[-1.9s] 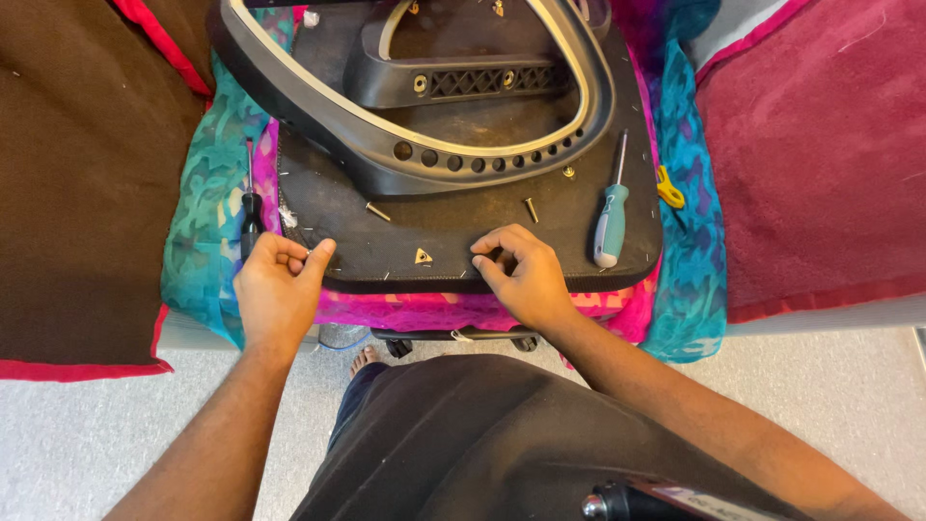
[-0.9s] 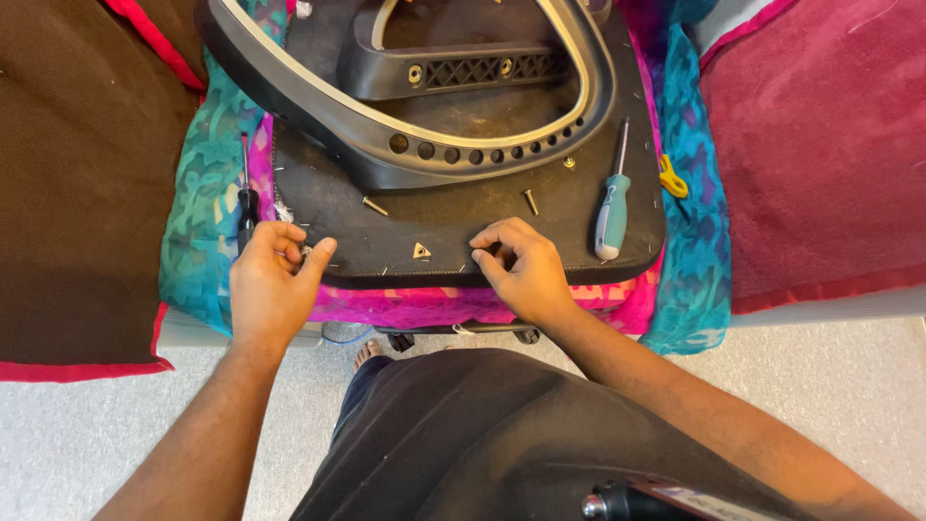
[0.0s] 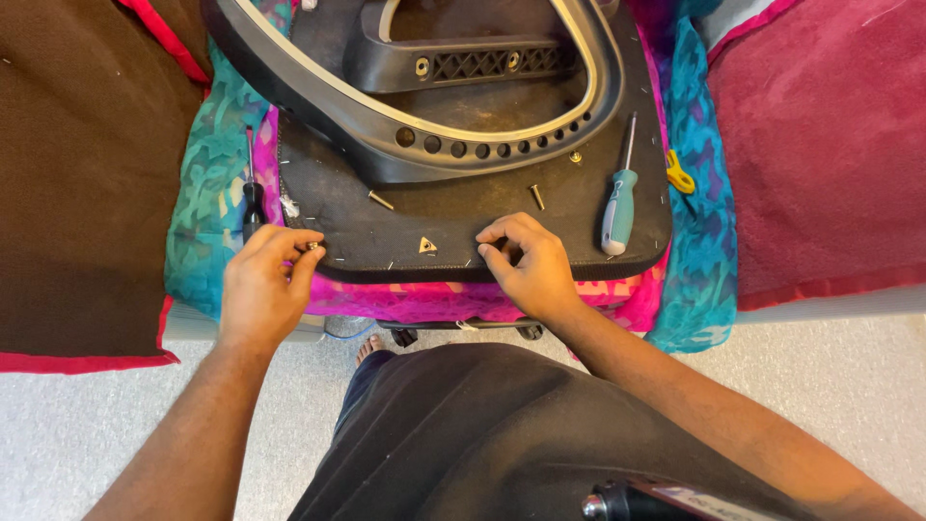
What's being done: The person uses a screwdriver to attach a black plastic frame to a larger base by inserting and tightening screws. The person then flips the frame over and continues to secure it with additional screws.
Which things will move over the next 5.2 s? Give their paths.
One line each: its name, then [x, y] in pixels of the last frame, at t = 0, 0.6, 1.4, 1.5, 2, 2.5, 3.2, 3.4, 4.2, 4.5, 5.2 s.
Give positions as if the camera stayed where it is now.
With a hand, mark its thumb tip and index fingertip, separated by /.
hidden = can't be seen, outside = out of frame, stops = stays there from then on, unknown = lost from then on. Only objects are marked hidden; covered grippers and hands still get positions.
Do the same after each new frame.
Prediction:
left hand: [323, 249]/[315, 239] [326, 236]/[302, 242] [326, 230]/[298, 262] [325, 235]/[297, 254] [326, 238]/[305, 242] [338, 224]/[301, 251] [327, 228]/[304, 242] [335, 226]/[302, 251] [323, 234]/[297, 251] [329, 242]/[308, 231] [320, 232]/[297, 247]
right hand: [483, 251]/[485, 242] [485, 251]/[486, 242] [485, 250]/[486, 242] [485, 250]/[486, 242] [485, 248]/[487, 240] [485, 249]/[486, 241] [485, 249]/[486, 241] [484, 249]/[485, 240] [470, 265]/[474, 236] [459, 274]/[466, 217] [461, 272]/[463, 229]

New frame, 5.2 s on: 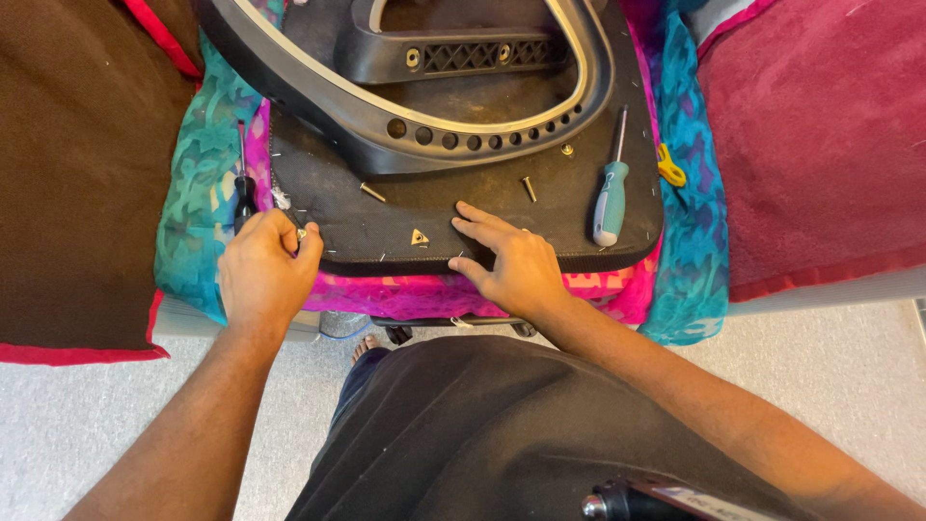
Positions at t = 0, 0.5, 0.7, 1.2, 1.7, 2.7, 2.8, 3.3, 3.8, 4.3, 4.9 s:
black plastic armrest frame with silver trim: [405, 129] [405, 129] [405, 129] [405, 129] [405, 129] [405, 129] [405, 129] [405, 134] [406, 154] [383, 282] [361, 337]
metal bolt: [302, 234] [298, 235] [303, 236] [309, 218] [315, 199] [327, 172] [323, 190] stops
metal bolt: [528, 188] [528, 188] [528, 188] [528, 188] [528, 188] [528, 188] [528, 188] [528, 188] [528, 188] [528, 188] [543, 203]
left hand: [313, 229]/[289, 244] [332, 224]/[301, 234] [322, 237]/[309, 232] [320, 241]/[307, 243] [313, 204]/[293, 206] [315, 183]/[303, 163] [303, 158]/[282, 138] [282, 20]/[198, 40] [266, 41]/[175, 6] [209, 145]/[123, 87] [202, 202]/[115, 143]
right hand: [455, 267]/[457, 225] [456, 268]/[458, 224] [458, 267]/[459, 225] [463, 260]/[463, 225] [463, 261]/[464, 227] [462, 258]/[463, 227] [462, 258]/[463, 226] [463, 257]/[464, 227] [482, 238]/[482, 222] [678, 168]/[663, 126] [543, 204]/[542, 200]

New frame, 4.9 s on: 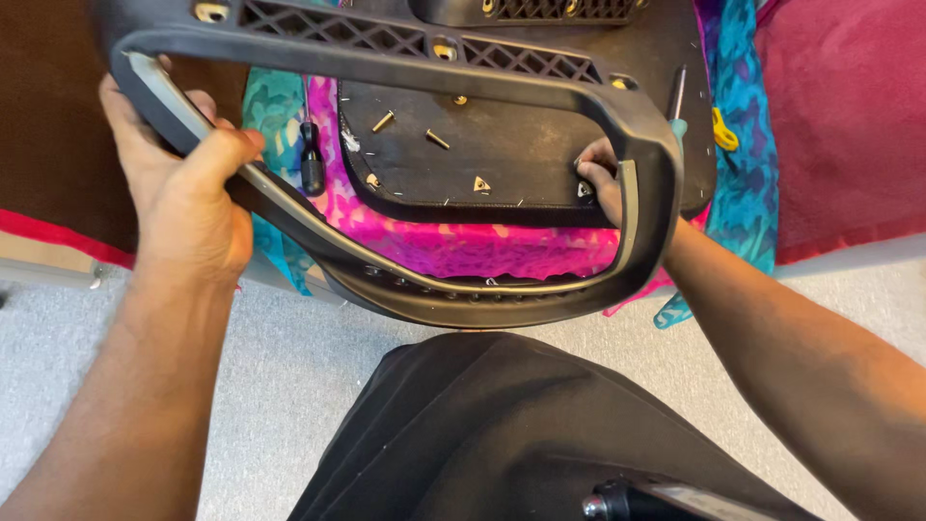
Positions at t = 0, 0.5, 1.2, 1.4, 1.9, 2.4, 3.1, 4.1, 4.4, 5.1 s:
black plastic armrest frame with silver trim: [405, 282] [452, 278] [456, 270] [452, 266] [458, 265] [454, 274] [458, 293] [455, 280] stops
black chair seat base: [521, 116] [521, 116] [521, 116] [521, 116] [510, 91] [503, 116] [504, 140] stops
metal bolt: [582, 164] [632, 202] [642, 206] hidden hidden hidden hidden [616, 291] stops
left hand: [248, 141]/[163, 73] [374, 217]/[320, 175] [379, 221]/[336, 194] [375, 219]/[332, 188] [376, 222]/[330, 180] [366, 272]/[322, 213] [365, 282]/[317, 221] [355, 271]/[320, 221] stops
right hand: [579, 166]/[578, 162] [631, 200]/[625, 202] [638, 206]/[642, 209] [663, 213]/[663, 214] [715, 146]/[711, 146] [723, 178]/[720, 182] [696, 286]/[691, 287] [617, 297]/[612, 295] stops

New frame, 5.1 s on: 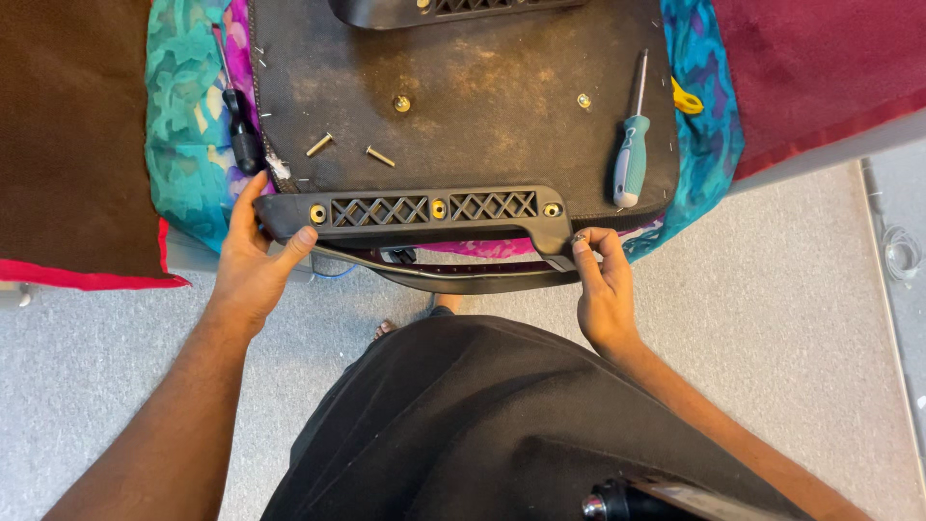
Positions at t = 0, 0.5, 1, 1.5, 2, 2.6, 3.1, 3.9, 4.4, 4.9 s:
metal bolt: [577, 239] [573, 237] [572, 237] [572, 240] [576, 245] [580, 249] [581, 227] [573, 218] stops
right hand: [581, 244]/[574, 246] [576, 243]/[570, 247] [574, 243]/[568, 247] [574, 246]/[568, 250] [580, 250]/[574, 251] [582, 254]/[577, 255] [582, 234]/[577, 238] [573, 225]/[568, 229] stops

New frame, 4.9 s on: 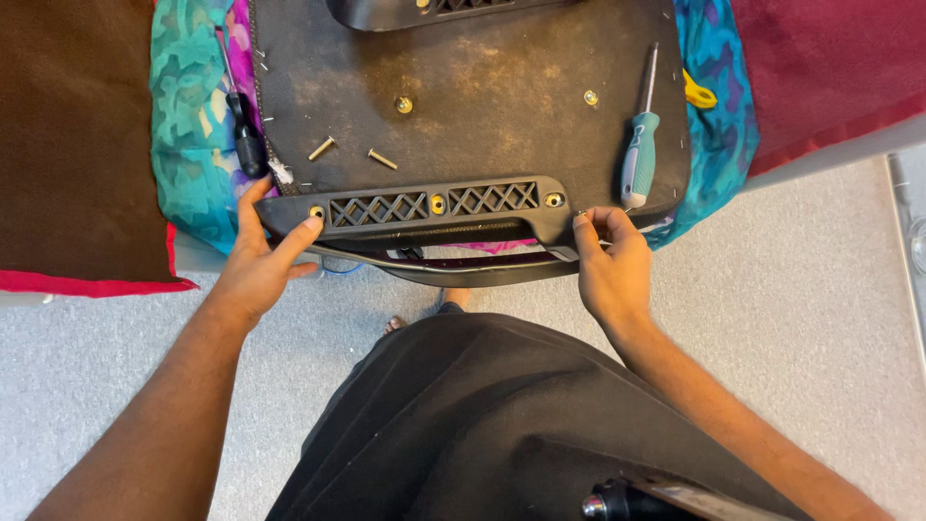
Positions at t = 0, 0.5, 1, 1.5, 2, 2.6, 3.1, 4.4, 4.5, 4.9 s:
metal bolt: [580, 214] [579, 218] [578, 210] [577, 207] [573, 194] [556, 200] stops
right hand: [580, 217]/[579, 223] [580, 224]/[581, 225] [581, 214]/[577, 216] [583, 213]/[579, 211] [569, 200]/[574, 183] [563, 202]/[567, 188] [559, 210]/[556, 191] [548, 212]/[558, 189] [553, 210]/[553, 194] [548, 213]/[559, 196]

